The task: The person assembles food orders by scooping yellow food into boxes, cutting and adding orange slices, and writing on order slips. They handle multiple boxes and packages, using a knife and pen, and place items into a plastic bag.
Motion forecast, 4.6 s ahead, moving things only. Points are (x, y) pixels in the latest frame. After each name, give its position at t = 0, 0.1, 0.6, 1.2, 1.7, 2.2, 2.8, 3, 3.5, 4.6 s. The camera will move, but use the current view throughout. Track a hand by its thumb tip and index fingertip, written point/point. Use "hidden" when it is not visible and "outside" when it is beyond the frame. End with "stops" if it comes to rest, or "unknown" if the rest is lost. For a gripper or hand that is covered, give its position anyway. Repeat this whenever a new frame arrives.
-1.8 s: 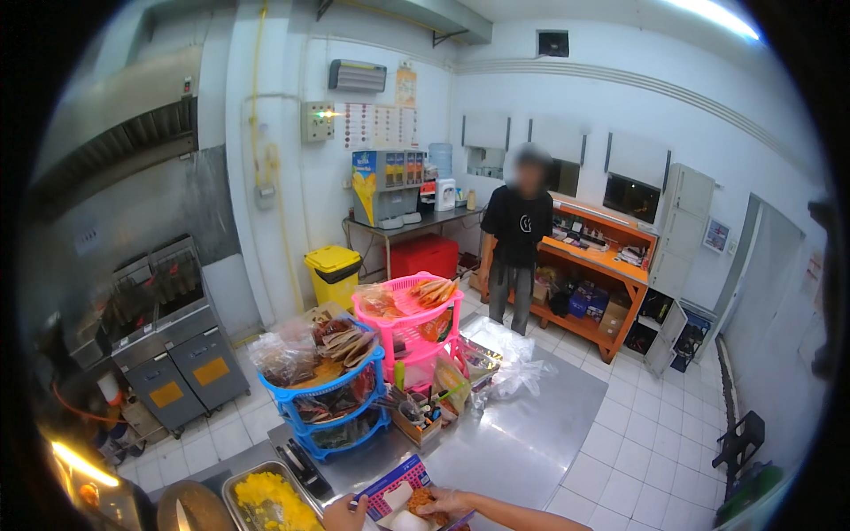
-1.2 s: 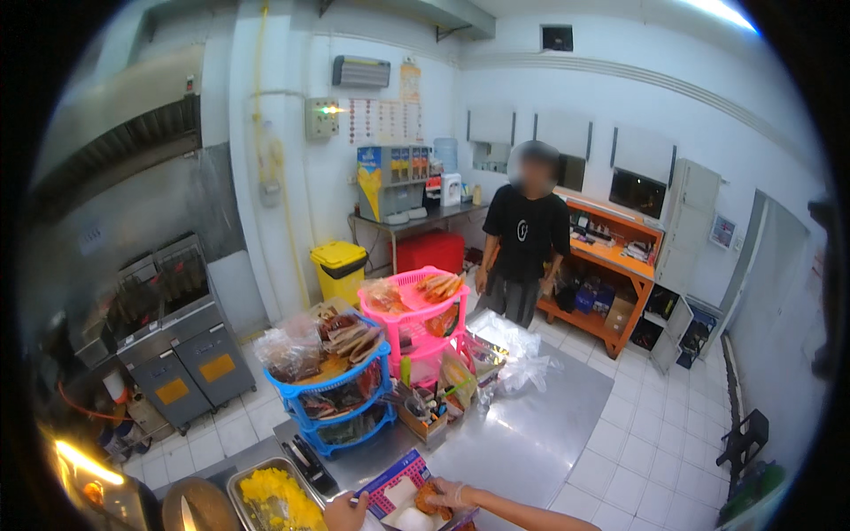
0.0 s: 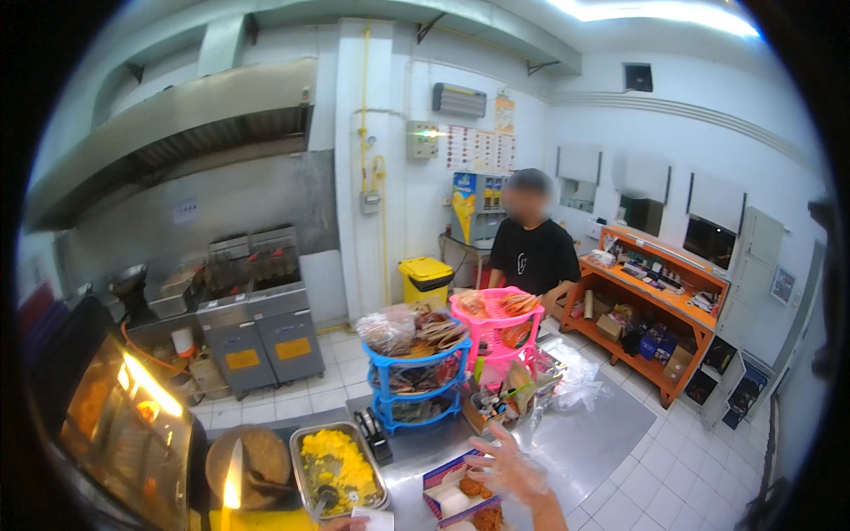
white paper order slip: (375, 519) (364, 515) outside (198, 479) (210, 494) (312, 518) outside outside outside (387, 525)
black scoop with metal handle: (325, 499) (325, 499) (325, 499) (325, 499) (333, 494) (342, 476) (355, 453) (362, 469) (370, 499) (431, 454)
left hand: outside/(362, 515) outside/(340, 514) outside/(213, 523) outside/(205, 491) (220, 523)/(195, 479) outside/(285, 499) outside (366, 520)/(385, 527) (366, 517)/(388, 519) (427, 517)/(434, 509)
right hand: (508, 448)/(488, 434) (436, 458)/(448, 438) outside/(280, 505) outside (354, 505)/(335, 501) (361, 498)/(356, 496) (362, 452)/(361, 448) (380, 481)/(371, 478) (388, 509)/(382, 507) (448, 435)/(442, 439)

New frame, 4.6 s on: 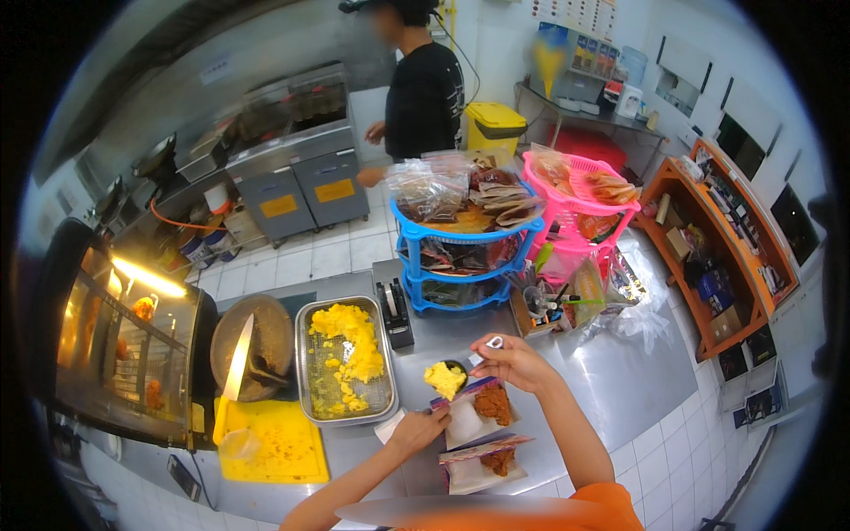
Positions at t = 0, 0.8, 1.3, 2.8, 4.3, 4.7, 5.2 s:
white paper order slip: (390, 427) (379, 443) (368, 444) (391, 482) (389, 465) stops
black scoop with metal handle: (454, 373) (459, 422) (447, 418) (460, 422) hidden hidden (342, 382)
left hand: (435, 426)/(446, 417) (413, 456)/(432, 443) (411, 463)/(433, 441) (439, 471)/(441, 443) (368, 418)/(388, 421) (368, 420)/(385, 420) (377, 436)/(389, 443)
right hand: (483, 347)/(475, 347) (476, 411)/(470, 413) (467, 412)/(461, 411) (487, 407)/(482, 409) (372, 408)/(375, 402) (312, 390)/(318, 391) (352, 358)/(347, 361)

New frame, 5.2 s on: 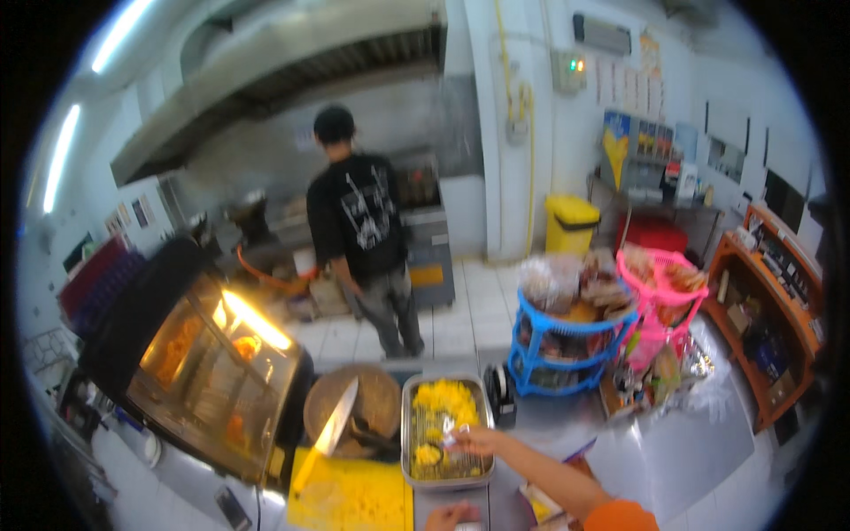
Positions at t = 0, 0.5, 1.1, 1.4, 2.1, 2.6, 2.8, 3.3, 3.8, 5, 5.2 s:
white paper order slip: (467, 527) outside outside outside outside outside (569, 523) (639, 490) (625, 491) stops
black scoop with metal handle: (434, 453) (488, 418) (593, 518) outside (563, 529) (452, 440) (445, 439) stops
black pen: hidden hidden hidden hidden hidden hidden hidden hidden (664, 433) (651, 484) (651, 486)
left hand: (466, 503)/(473, 511) outside outside outside outside outside outside (643, 493)/(637, 464) (632, 498)/(613, 471) stops
right hand: (450, 432)/(443, 434) (526, 404)/(512, 410) (635, 511)/(623, 512) outside outside (482, 450)/(488, 437) (597, 417)/(583, 429) (623, 383)/(628, 384) (660, 431)/(662, 430) (633, 490)/(641, 484) (633, 492)/(640, 484)

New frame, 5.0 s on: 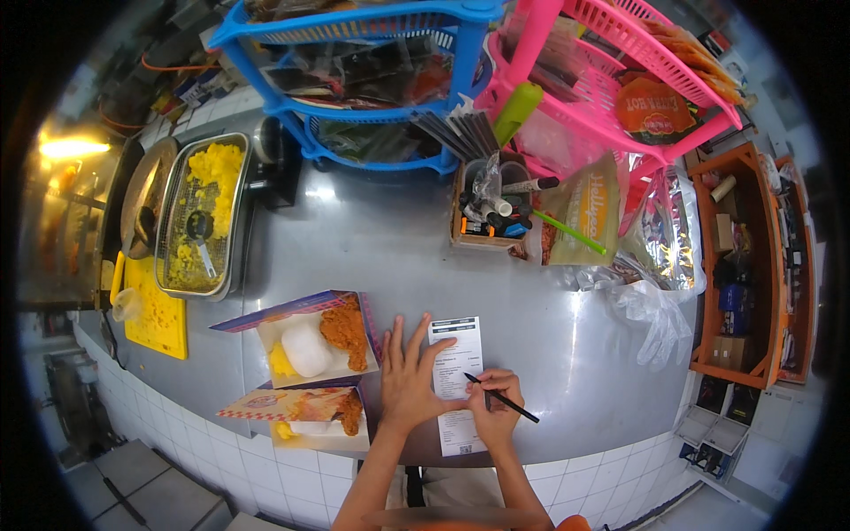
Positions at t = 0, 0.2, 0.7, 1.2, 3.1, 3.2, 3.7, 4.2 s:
white paper order slip: (458, 385) (459, 384) (460, 385) (459, 385) hidden (459, 362) (461, 351) (479, 399)
black pen: (502, 397) (502, 399) (506, 401) (507, 401) (737, 38) hidden hidden hidden
strip of orange sauce packets: (697, 60) (697, 60) (697, 60) (697, 60) (722, 74) (737, 60) hidden hidden
right hand: (473, 389)/(486, 386) (473, 390)/(485, 386) (478, 391)/(488, 390) (477, 393)/(488, 390) (741, 60)/(743, 51) unknown

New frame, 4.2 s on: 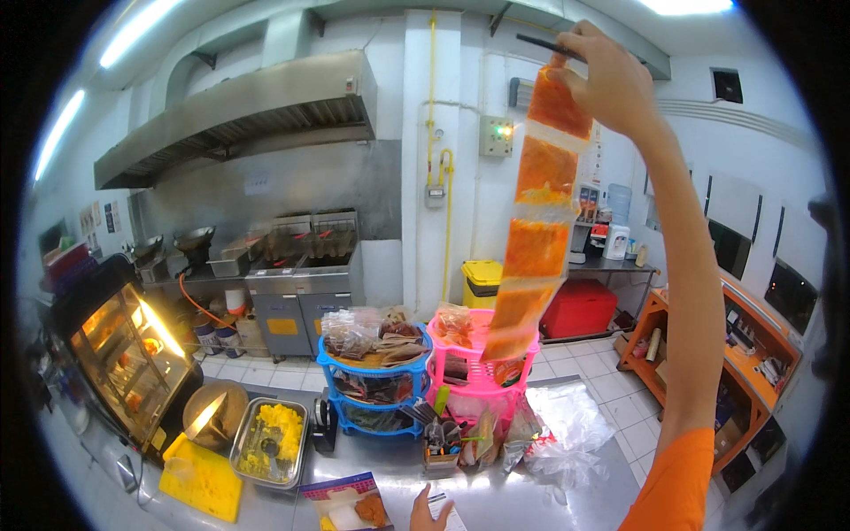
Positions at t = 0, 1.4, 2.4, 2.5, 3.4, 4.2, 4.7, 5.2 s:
black pen: (551, 46) (102, 407) (504, 317) (511, 298) (521, 280) (666, 474) hidden hidden
strip of orange sauce packets: (538, 219) (166, 481) (505, 337) (508, 323) (508, 330) (500, 287) (516, 329) (516, 329)
left hand: (457, 507)/(430, 485) (137, 502)/(115, 486) unknown
right hand: (559, 68)/(562, 54) (231, 448)/(211, 400) (514, 325)/(515, 320) (519, 309)/(523, 303) (521, 299)/(527, 286) (654, 480)/(659, 472) (621, 524)/(625, 520) (303, 477)/(312, 475)

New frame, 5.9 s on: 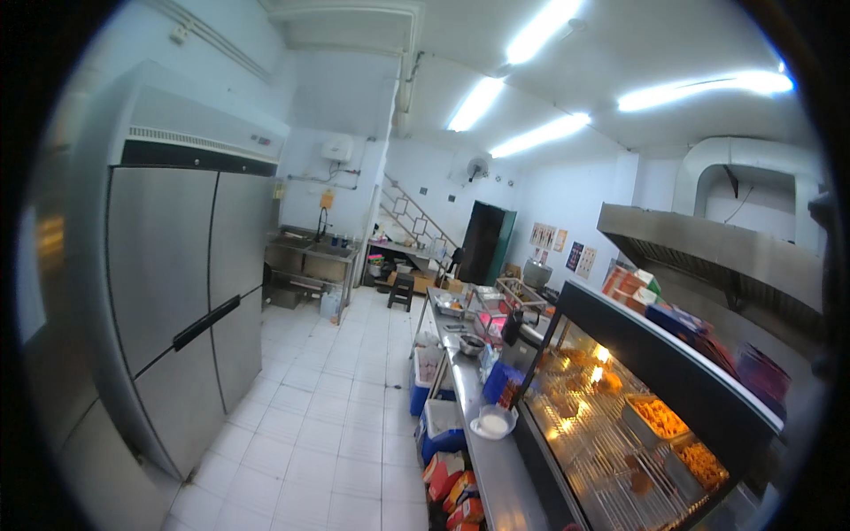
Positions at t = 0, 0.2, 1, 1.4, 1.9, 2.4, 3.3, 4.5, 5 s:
left hand: outside outside (389, 479)/(383, 480) outside outside outside unknown
right hand: outside (598, 463)/(614, 454) outside outside unknown

